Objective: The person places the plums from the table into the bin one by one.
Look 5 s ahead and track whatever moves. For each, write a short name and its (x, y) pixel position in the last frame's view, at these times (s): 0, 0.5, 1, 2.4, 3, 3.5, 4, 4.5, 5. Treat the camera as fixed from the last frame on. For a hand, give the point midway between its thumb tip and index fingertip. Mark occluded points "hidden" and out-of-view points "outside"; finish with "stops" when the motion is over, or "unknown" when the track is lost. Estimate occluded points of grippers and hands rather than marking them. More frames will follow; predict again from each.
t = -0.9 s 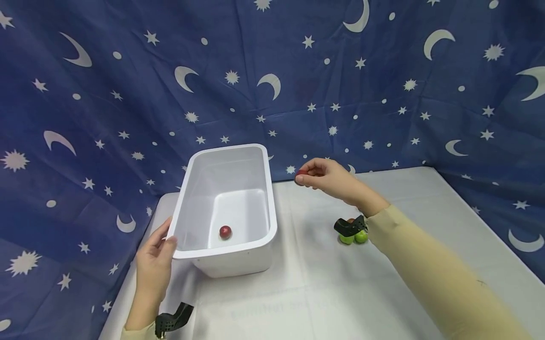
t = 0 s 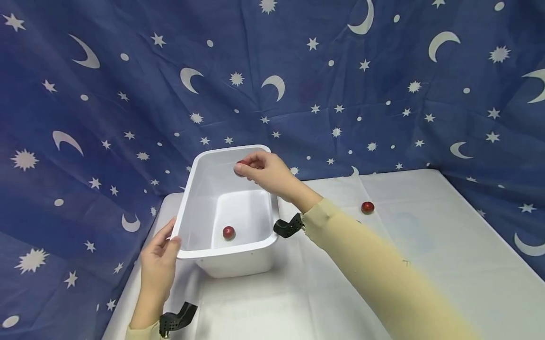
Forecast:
dark red plum: (241, 167) (214, 177) (211, 186) hidden hidden hidden hidden hidden hidden
right hand: (237, 168) (213, 178) (210, 188) (221, 212) (226, 178) (276, 172) (326, 199) (359, 215) (364, 232)

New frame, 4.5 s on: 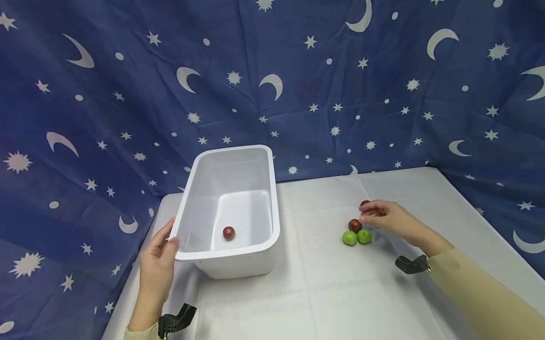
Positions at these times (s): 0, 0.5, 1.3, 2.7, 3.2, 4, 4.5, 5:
green plum: (364, 236) (364, 236) (364, 236) (368, 217) (342, 191) (251, 160) (227, 178) (225, 199)
right hand: (358, 214) (364, 231) (361, 237) (363, 218) (336, 194) (248, 162) (224, 182) (222, 202)

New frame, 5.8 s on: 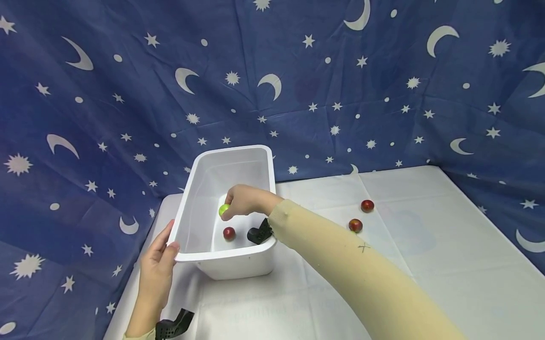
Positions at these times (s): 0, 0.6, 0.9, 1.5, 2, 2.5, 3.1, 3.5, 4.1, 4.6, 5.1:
reddish-brown plum: (355, 226) (355, 226) (355, 226) (355, 226) (355, 226) (355, 226) (355, 225) (355, 225) (355, 223) (355, 207) (342, 189)
right hand: (225, 216) (221, 207) (227, 183) (295, 174) (346, 201) (355, 216) (353, 222) (354, 224) (354, 222) (353, 208) (340, 190)

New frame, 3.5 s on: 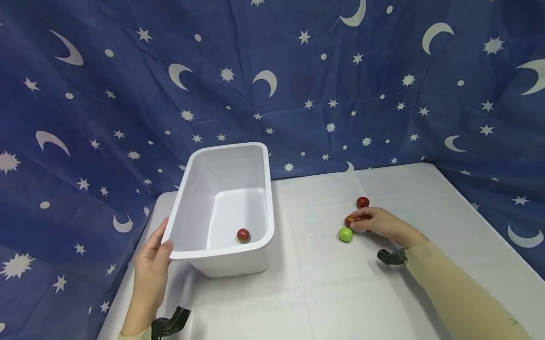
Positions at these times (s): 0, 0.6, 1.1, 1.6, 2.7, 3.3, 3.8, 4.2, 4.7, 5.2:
reddish-brown plum: (350, 222) (350, 220) (350, 205) (337, 187) (265, 166) (213, 175) (213, 192) (215, 210) (219, 238) (219, 238)
right hand: (349, 221) (349, 219) (348, 206) (336, 188) (263, 168) (214, 177) (214, 197) (219, 216) (220, 214) (222, 185)

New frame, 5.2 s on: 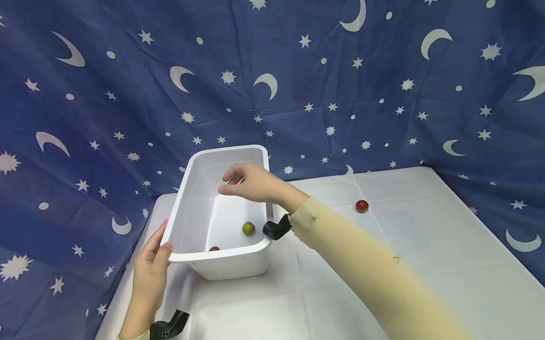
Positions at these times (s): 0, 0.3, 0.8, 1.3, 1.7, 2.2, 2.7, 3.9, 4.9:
red plum: (362, 206) (362, 206) (362, 206) (362, 206) (362, 206) (363, 207) (364, 208) (359, 190) (317, 168)
right hand: (222, 187) (255, 175) (324, 175) (363, 188) (360, 200) (360, 206) (360, 206) (356, 189) (313, 168)

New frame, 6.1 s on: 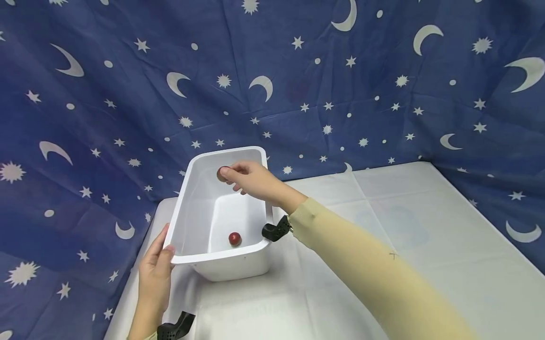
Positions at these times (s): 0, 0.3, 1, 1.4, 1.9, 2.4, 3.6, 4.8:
red plum: (223, 174) (207, 179) (212, 209) (217, 219) (224, 244) stops
right hand: (221, 175) (205, 181) (213, 213) (218, 222) (213, 215) (226, 175) (326, 204) (342, 236)

